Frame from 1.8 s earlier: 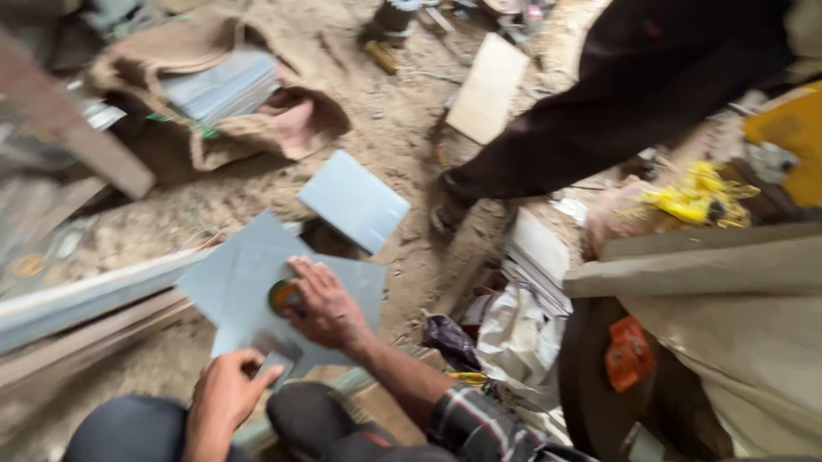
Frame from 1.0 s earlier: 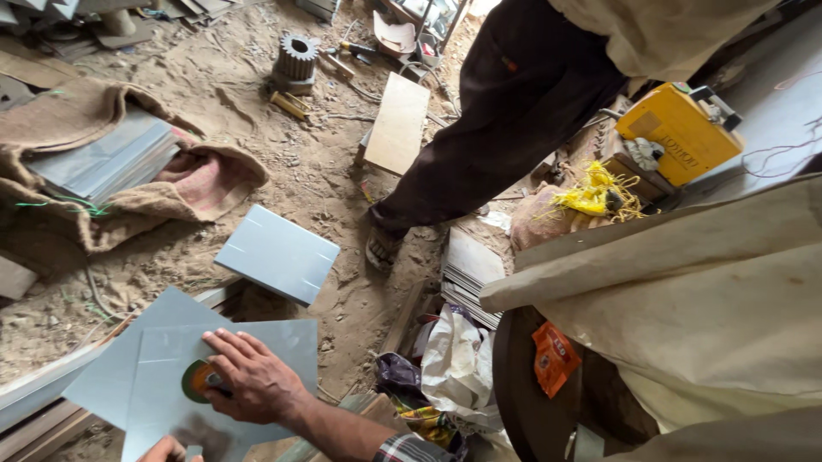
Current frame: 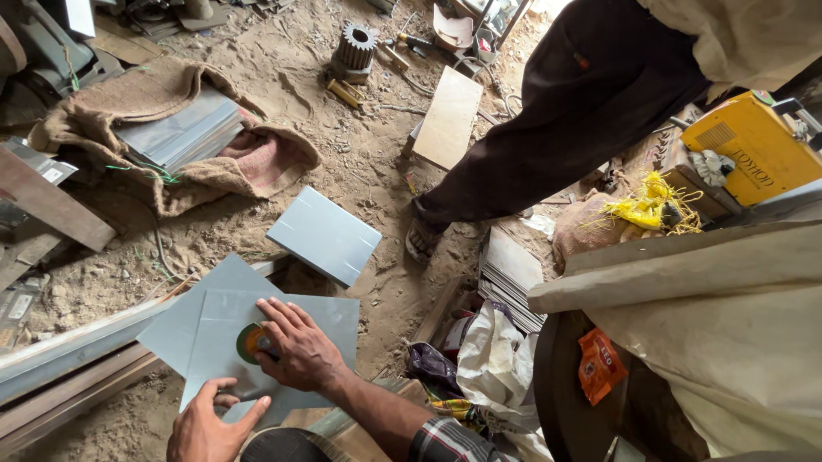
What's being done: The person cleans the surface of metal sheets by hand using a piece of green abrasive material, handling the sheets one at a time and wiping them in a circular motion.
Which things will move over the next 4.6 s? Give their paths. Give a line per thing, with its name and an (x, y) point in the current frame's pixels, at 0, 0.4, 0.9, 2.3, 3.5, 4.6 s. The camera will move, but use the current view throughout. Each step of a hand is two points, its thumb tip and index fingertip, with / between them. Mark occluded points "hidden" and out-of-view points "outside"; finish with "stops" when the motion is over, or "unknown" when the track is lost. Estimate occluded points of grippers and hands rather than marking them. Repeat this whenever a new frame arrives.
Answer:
green abrasive disc piece: (254, 344) (253, 343) (252, 343) (394, 292) (367, 339) (307, 352)
large grey metal sheet: (270, 353) (269, 355) (269, 355) (298, 331) (263, 351) (239, 338)
small metal scraper piece: (231, 404) (208, 400) (221, 403) (208, 392) (207, 393) (193, 404)
left hand: (266, 405)/(230, 387) (230, 374)/(220, 394) (186, 370)/(223, 379) (190, 385)/(206, 380) (208, 390)/(231, 387) (204, 400)/(220, 389)
right hand: (260, 360)/(264, 325) (259, 358)/(263, 324) (256, 358)/(261, 323) (381, 297)/(389, 286) (358, 339)/(359, 335) (315, 355)/(317, 347)

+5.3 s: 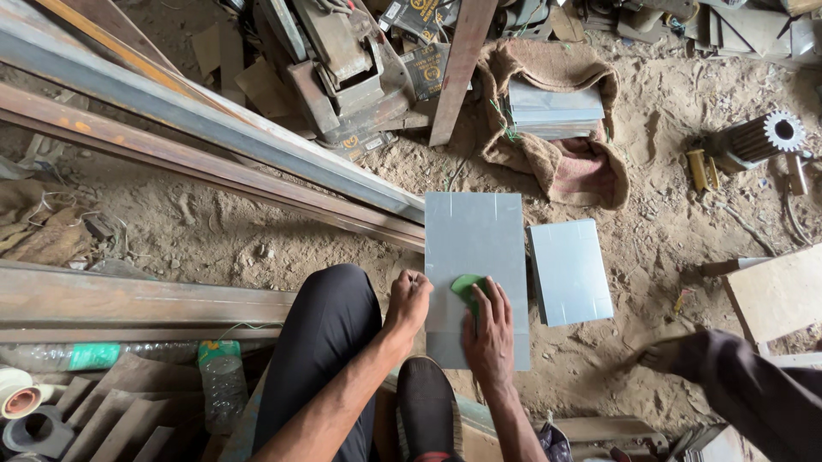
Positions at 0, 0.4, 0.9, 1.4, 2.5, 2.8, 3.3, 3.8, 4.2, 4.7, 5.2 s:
green abrasive disc piece: (470, 291) (466, 292) (467, 292) (468, 292) (467, 291) (468, 290) (470, 290) (478, 277) stops
large grey metal sheet: (475, 263) (474, 266) (473, 266) (474, 266) (474, 265) (476, 264) (477, 265) (480, 249) stops
small metal scraper piece: (414, 284) (422, 286) (424, 285) (426, 286) (427, 285) (428, 286) (431, 287) (427, 275) (426, 282) (419, 274) (412, 266)
left hand: (425, 285)/(425, 287) (436, 295)/(430, 292) (437, 289)/(437, 285) (439, 289)/(439, 285) (440, 288)/(438, 287) (441, 289)/(440, 287) (444, 290)/(441, 289) (438, 280)/(439, 275) (435, 275)/(434, 271) (437, 282)/(429, 267) (424, 275)/(416, 252)

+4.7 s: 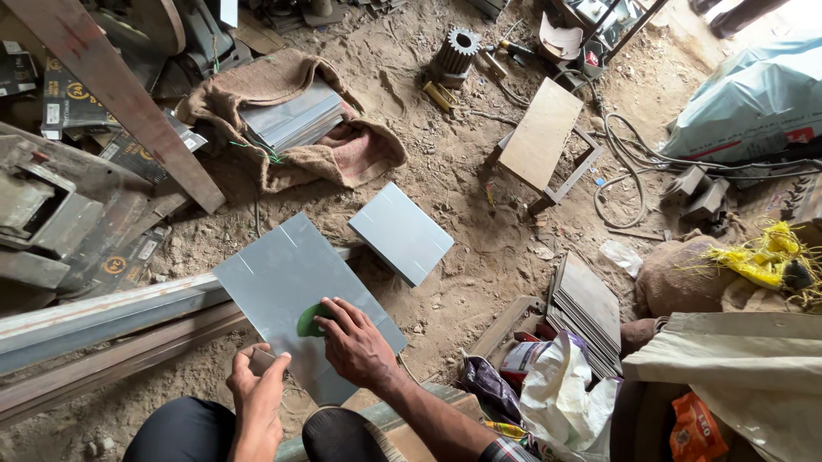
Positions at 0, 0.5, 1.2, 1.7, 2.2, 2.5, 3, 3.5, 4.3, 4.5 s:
small metal scraper piece: (263, 362) (251, 361) (266, 348) (270, 341) (273, 338) (283, 333) (279, 332) (279, 335) stops
left hand: (286, 354)/(269, 346) (268, 359)/(246, 344) (284, 342)/(272, 330) (276, 343)/(269, 328) (260, 341)/(268, 331) (265, 342)/(275, 334) (272, 338)/(273, 336) (271, 336)/(275, 335) (266, 336)/(270, 335) (260, 344)/(265, 331)

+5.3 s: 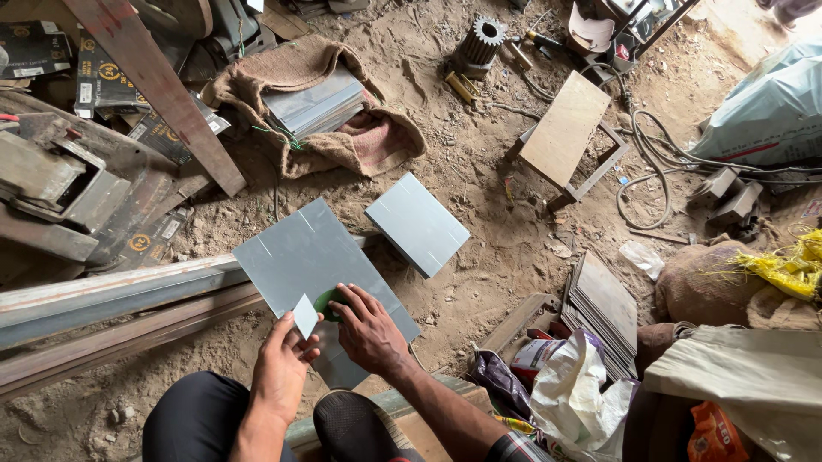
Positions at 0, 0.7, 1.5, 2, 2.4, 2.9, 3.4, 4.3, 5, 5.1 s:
small metal scraper piece: (304, 316) (314, 315) (313, 318) (292, 314) (283, 316) (299, 317) (301, 316) (298, 315) (281, 317) (292, 306)
left hand: (289, 317)/(304, 310) (298, 324)/(318, 298) (311, 320)/(309, 307) (283, 316)/(287, 309) (267, 314)/(278, 313) (297, 319)/(292, 311) (291, 315)/(294, 305) (297, 317)/(294, 304) (294, 318)/(287, 308) (288, 316)/(288, 309)

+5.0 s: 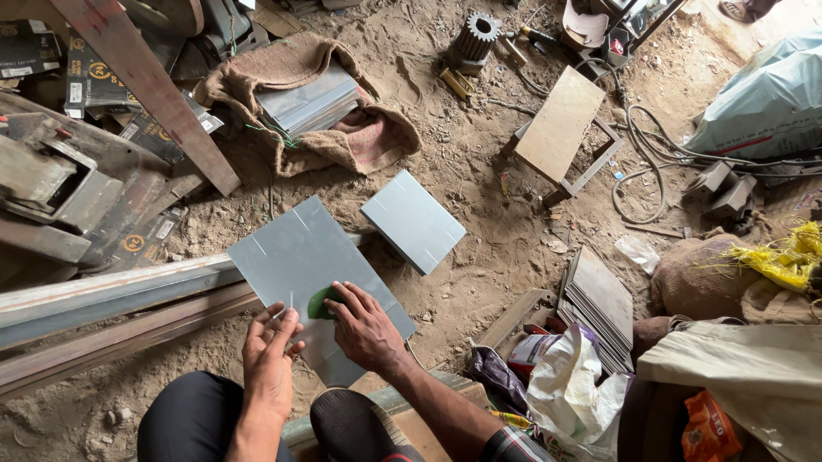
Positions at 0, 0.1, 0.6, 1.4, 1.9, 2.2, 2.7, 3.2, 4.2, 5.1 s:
small metal scraper piece: (279, 316) (290, 304) (304, 318) (289, 313) (290, 317) (272, 321) (292, 306) (275, 321) (294, 343) (293, 341)
left hand: (291, 316)/(284, 307) (286, 315)/(286, 308) (288, 314)/(292, 317) (281, 312)/(289, 315) (282, 313)/(288, 317) (286, 313)/(286, 316) (287, 315)/(288, 318) (289, 316)/(284, 316) (316, 345)/(276, 333) (305, 342)/(294, 343)

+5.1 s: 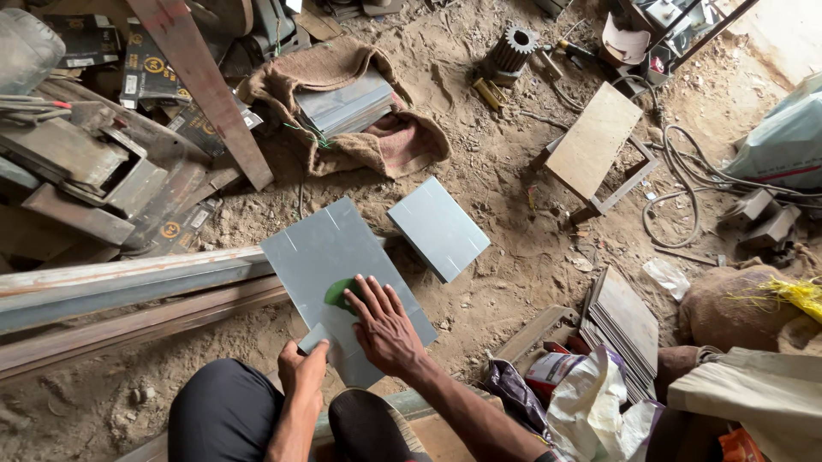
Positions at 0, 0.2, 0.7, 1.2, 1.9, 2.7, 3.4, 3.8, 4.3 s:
green abrasive disc piece: (342, 295) (338, 288) (324, 285) (331, 287) (326, 288) (324, 281) (326, 292) stops
large grey metal sheet: (342, 280) (336, 274) (322, 274) (326, 272) (324, 272) (323, 268) (323, 277) stops
left hand: (325, 341)/(314, 341) (324, 338)/(312, 340) (324, 335)/(299, 336) (324, 335)/(297, 331) (328, 338)/(315, 339) (319, 343)/(307, 340) stops
right hand: (358, 325)/(350, 288) (351, 321)/(347, 282) (348, 322)/(334, 282) (348, 318)/(336, 280) (344, 318)/(332, 281) (336, 327)/(334, 277) (333, 348)/(333, 287) stops

